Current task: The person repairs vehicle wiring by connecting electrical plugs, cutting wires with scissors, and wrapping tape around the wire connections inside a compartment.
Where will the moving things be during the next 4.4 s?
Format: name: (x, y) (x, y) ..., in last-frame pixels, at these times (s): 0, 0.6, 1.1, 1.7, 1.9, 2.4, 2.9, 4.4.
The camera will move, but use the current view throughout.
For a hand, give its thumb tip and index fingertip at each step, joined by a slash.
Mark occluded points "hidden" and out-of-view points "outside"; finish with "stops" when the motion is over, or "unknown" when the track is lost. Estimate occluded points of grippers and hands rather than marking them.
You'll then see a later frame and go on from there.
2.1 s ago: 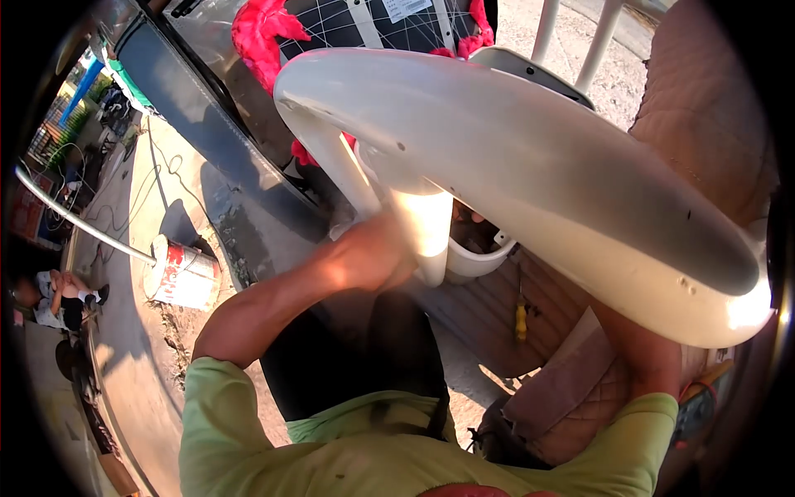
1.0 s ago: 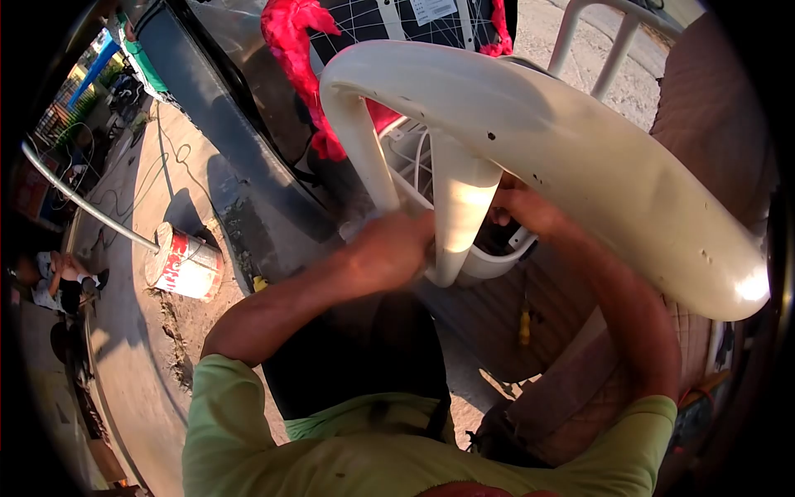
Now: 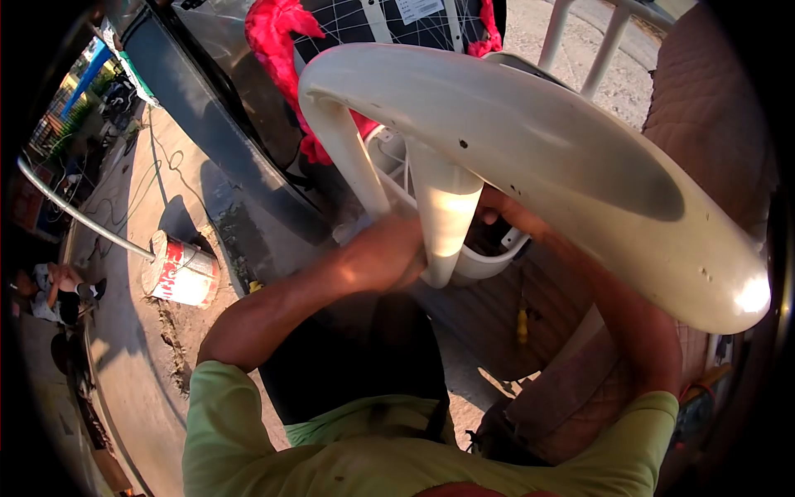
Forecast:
bundle of electrical wires with connectors: (482, 217) (485, 216) (488, 217) (490, 217) (487, 218) (489, 184) (471, 201) (466, 198)
left hand: (430, 255)/(438, 241) (428, 254)/(435, 239) (426, 250)/(436, 231) (414, 242)/(409, 227) (404, 248)/(400, 230) (364, 322)/(350, 303) (382, 336)/(374, 328) (438, 211)/(434, 204)

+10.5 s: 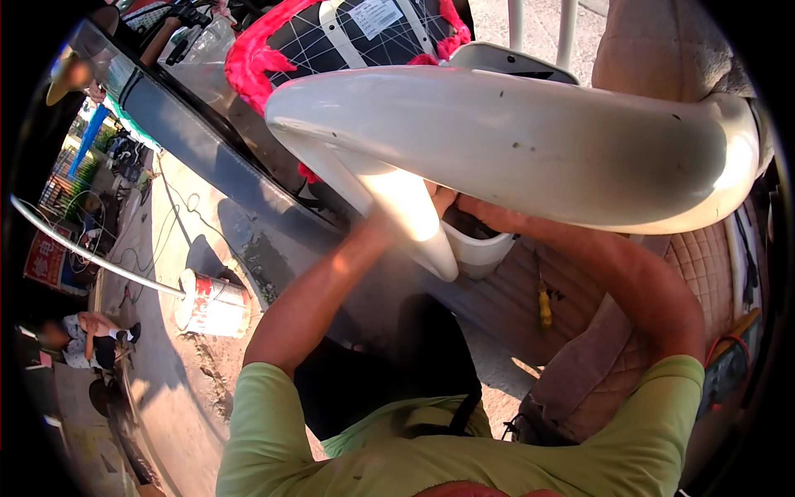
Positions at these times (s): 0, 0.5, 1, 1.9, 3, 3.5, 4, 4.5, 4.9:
bundle of electrical wires with connectors: (456, 199) (455, 198) (458, 194) (459, 198) (454, 188) (445, 170) (450, 166) (447, 157) (451, 151)
left hand: (456, 178)/(458, 157) (456, 190)/(459, 172) (444, 192)/(446, 181) (453, 194)/(461, 189) (450, 186)/(446, 177) (452, 202)/(443, 191) (447, 203)/(443, 194) (450, 196)/(439, 192) (454, 196)/(445, 190)

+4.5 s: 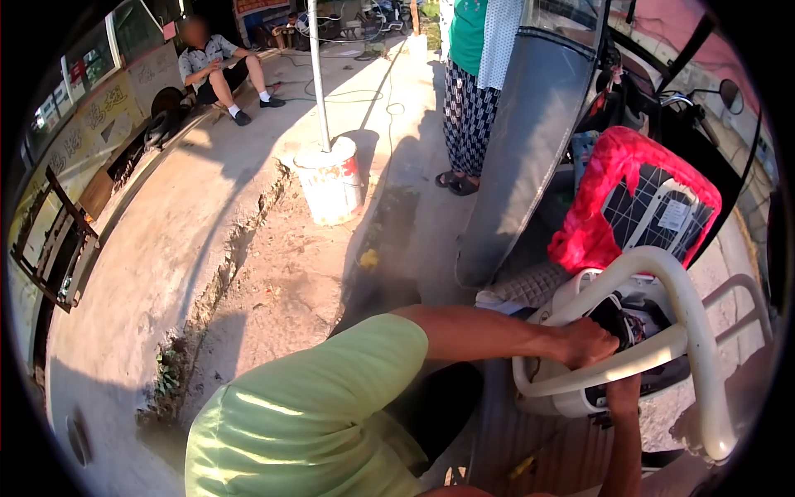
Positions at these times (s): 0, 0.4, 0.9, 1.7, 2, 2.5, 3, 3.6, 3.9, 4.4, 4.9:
bundle of electrical wires with connectors: (622, 340) (623, 339) (616, 345) (618, 345) (618, 346) (616, 348) (615, 352) (616, 350) (616, 352) (608, 363) (607, 363)

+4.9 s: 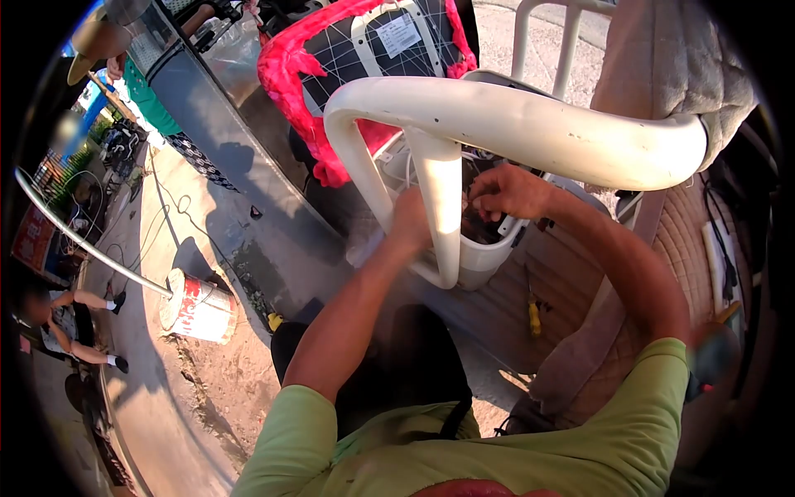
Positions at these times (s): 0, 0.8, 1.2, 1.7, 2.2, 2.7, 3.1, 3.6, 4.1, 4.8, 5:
bundle of electrical wires with connectors: (468, 199) (468, 201) (468, 201) (467, 205) (471, 205) (461, 186) (456, 182) stops

